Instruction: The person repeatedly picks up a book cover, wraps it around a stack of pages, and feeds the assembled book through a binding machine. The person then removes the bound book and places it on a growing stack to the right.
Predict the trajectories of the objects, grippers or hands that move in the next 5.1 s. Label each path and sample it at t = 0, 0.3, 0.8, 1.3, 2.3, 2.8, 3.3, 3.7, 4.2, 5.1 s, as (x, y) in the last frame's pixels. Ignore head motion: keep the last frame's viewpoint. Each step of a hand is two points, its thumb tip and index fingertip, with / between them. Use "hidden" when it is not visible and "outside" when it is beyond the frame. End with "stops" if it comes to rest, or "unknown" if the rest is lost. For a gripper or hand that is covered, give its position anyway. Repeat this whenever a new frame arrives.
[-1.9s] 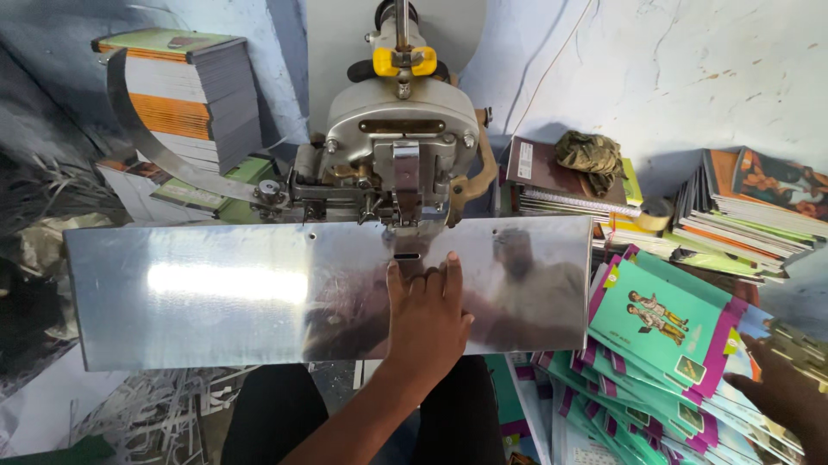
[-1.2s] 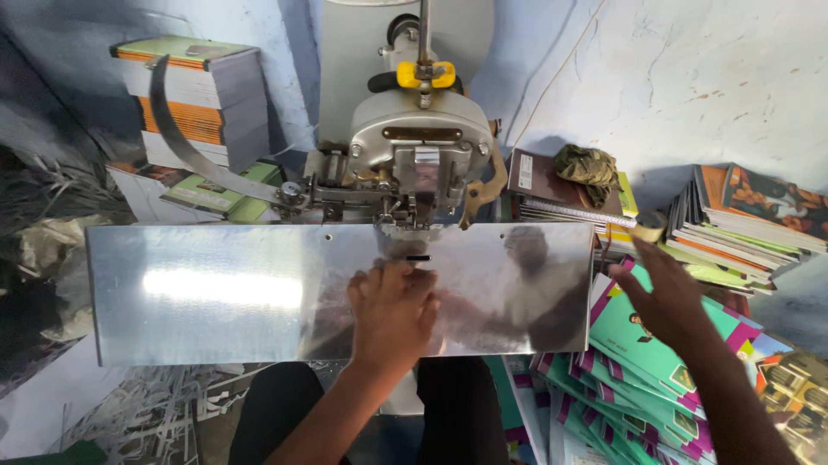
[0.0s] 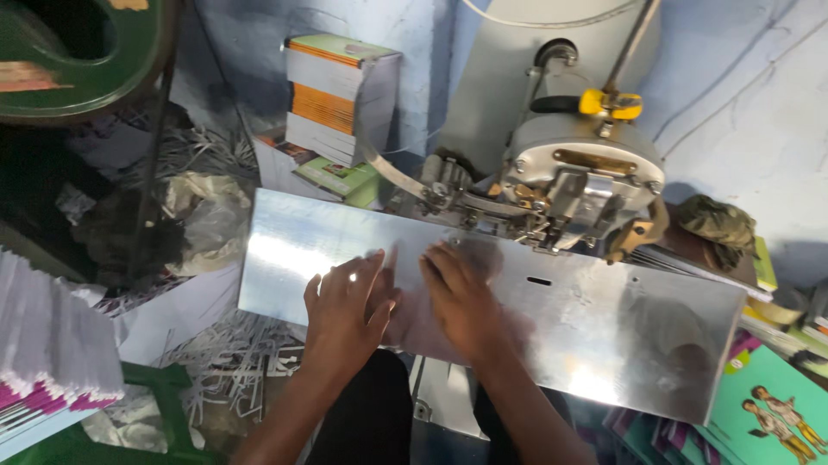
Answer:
left hand: (389, 305)/(378, 252) (343, 303)/(327, 249) (219, 308)/(189, 260) (25, 332)/outside (7, 361)/(7, 326) (108, 338)/(105, 318) (187, 335)/(187, 317) (217, 343)/(191, 328) (176, 250)/(146, 220) (191, 245)/(156, 234)
right hand: (437, 292)/(424, 259) (368, 252)/(358, 220) (344, 240)/(352, 200) (342, 243)/(351, 207) (338, 243)/(348, 206) (316, 239)/(317, 220) (203, 286)/(201, 300) (244, 295)/(237, 280) (299, 293)/(291, 274) (311, 319)/(313, 284)

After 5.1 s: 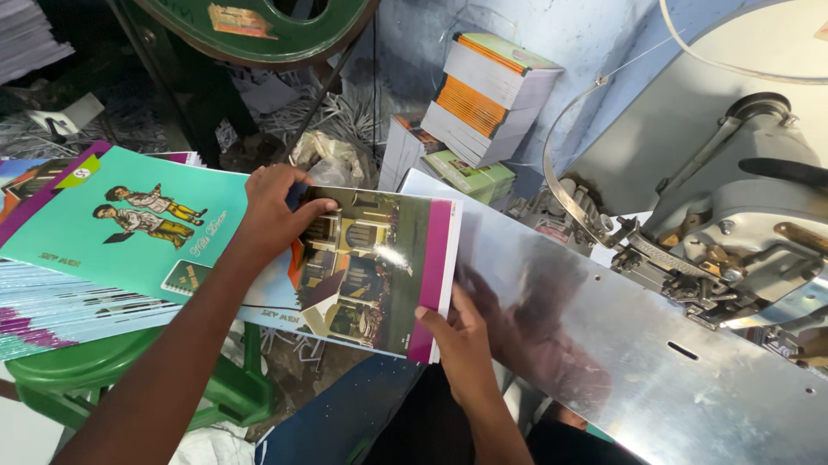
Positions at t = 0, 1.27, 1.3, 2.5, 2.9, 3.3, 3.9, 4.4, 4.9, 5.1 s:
teal and light-blue book with purple stripes: (235, 252) (340, 275) (340, 276) (396, 268) (399, 269) (406, 275) (403, 265) (422, 242) (430, 238) (430, 245)
left hand: (334, 207)/(308, 189) (287, 159)/(251, 160) (280, 155)/(244, 158) (204, 193)/(211, 152) (218, 167)/(216, 145) (236, 173)/(236, 148) (232, 157)/(229, 130) (266, 138)/(266, 113) (312, 130)/(312, 107) (324, 133)/(324, 114)
right hand: (422, 314)/(428, 280) (522, 368)/(514, 355) (523, 368)/(515, 356) (621, 401)/(581, 389) (637, 384)/(597, 369) (630, 402)/(633, 397) (584, 402)/(587, 389) (625, 357)/(596, 335) (655, 337)/(640, 301) (645, 322)/(635, 319)

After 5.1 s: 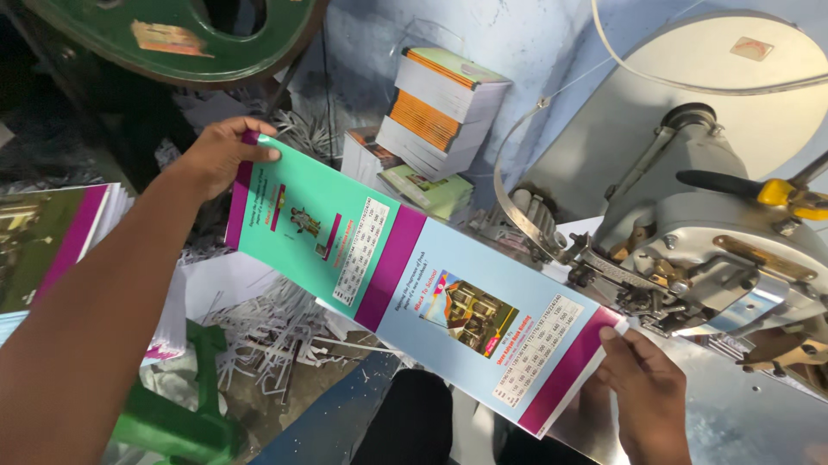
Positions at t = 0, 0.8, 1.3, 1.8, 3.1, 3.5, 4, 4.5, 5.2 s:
teal and light-blue book with purple stripes: (391, 269) (423, 293) (448, 300) (458, 307) (489, 324) (504, 334) (512, 337) (544, 356) (565, 370)
left hand: (276, 153)/(275, 133) (316, 182)/(317, 166) (340, 191)/(344, 174) (352, 195)/(355, 180) (374, 214)/(373, 190) (386, 222)/(384, 197) (393, 224)/(390, 200) (420, 238)/(420, 213) (440, 250)/(439, 224)
right hand: (607, 329)/(598, 325) (632, 354)/(655, 371) (662, 365)/(688, 332) (674, 377)/(693, 338) (657, 365)/(690, 333) (674, 374)/(708, 350) (683, 379)/(720, 360) (653, 371)/(690, 336) (677, 388)/(716, 379)

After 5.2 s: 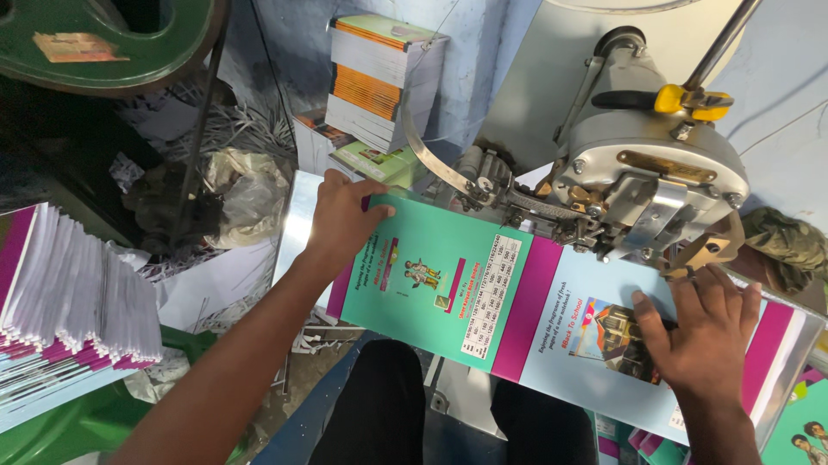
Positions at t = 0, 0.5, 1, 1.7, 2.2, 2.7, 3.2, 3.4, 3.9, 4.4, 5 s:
teal and light-blue book with purple stripes: (528, 307) (546, 311) (593, 328) (618, 339) (628, 343) (670, 351) (697, 361) (702, 362) (752, 373) (790, 383) (812, 387)
left hand: (391, 214)/(386, 188) (405, 217)/(381, 191) (429, 242)/(423, 215) (444, 253)/(447, 233) (450, 255)/(454, 236) (479, 267)/(492, 249) (496, 274)/(511, 255) (499, 273)/(514, 253) (532, 283)/(548, 263) (548, 310)/(562, 275) (556, 311)/(572, 275)
right hand: (637, 305)/(674, 289) (615, 290)/(679, 258) (598, 300)/(646, 257) (626, 310)/(680, 291) (617, 312)/(680, 273) (601, 309)/(642, 261) (622, 317)/(669, 271) (623, 317)/(670, 274) (606, 312)/(639, 260) (631, 317)/(662, 264) (640, 318)/(672, 264)

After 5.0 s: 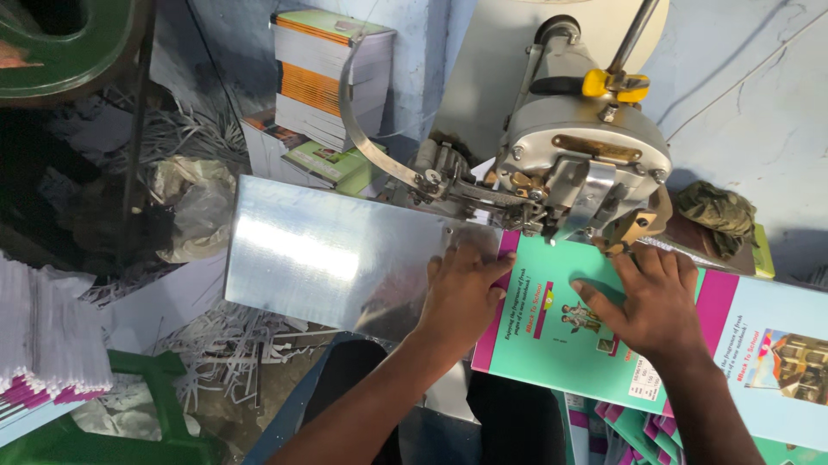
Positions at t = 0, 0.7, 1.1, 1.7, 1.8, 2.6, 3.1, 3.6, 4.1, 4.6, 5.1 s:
teal and light-blue book with purple stripes: (702, 338) (764, 366) (783, 378) outside outside outside outside stops
left hand: (502, 294)/(514, 258) (547, 292)/(563, 261) (554, 300)/(587, 264) (653, 360)/(672, 318) (651, 367)/(674, 329) (636, 387)/(672, 337) (634, 382)/(670, 337) (592, 353)/(599, 325) (483, 299)/(485, 264) (403, 265)/(394, 230) (348, 258)/(335, 223)
right hand: (579, 293)/(604, 239) (707, 341)/(697, 259) (736, 336)/(732, 291) outside outside outside outside (721, 340)/(749, 294) (593, 312)/(620, 273) (507, 292)/(517, 263) (407, 278)/(397, 246)

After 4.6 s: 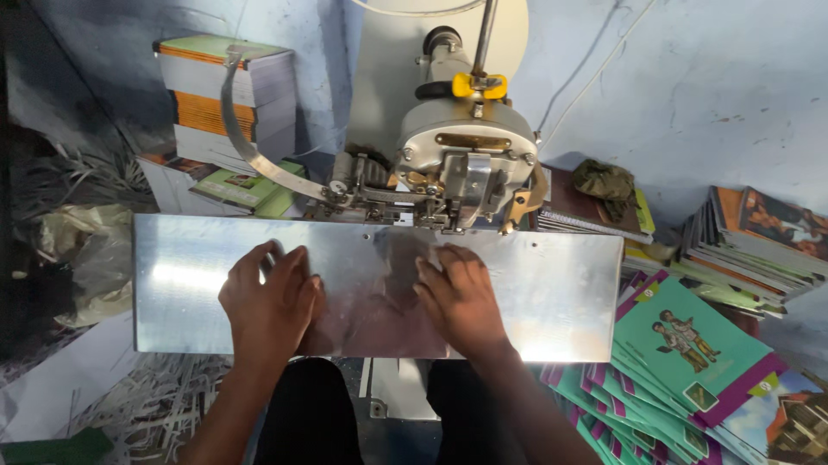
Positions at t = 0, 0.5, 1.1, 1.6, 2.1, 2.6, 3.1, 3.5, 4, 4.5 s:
left hand: (315, 283)/(299, 250) (258, 285)/(237, 252) (142, 305)/(117, 267) outside outside outside outside outside (38, 430)/(13, 409) outside
right hand: (419, 292)/(422, 262) (321, 294)/(304, 265) (236, 269)/(233, 219) (230, 274)/(230, 225) (232, 274)/(229, 226) (232, 275)/(232, 225) (231, 273)/(231, 224) (144, 324)/(154, 285) (42, 383)/(37, 381) (122, 363)/(117, 341)

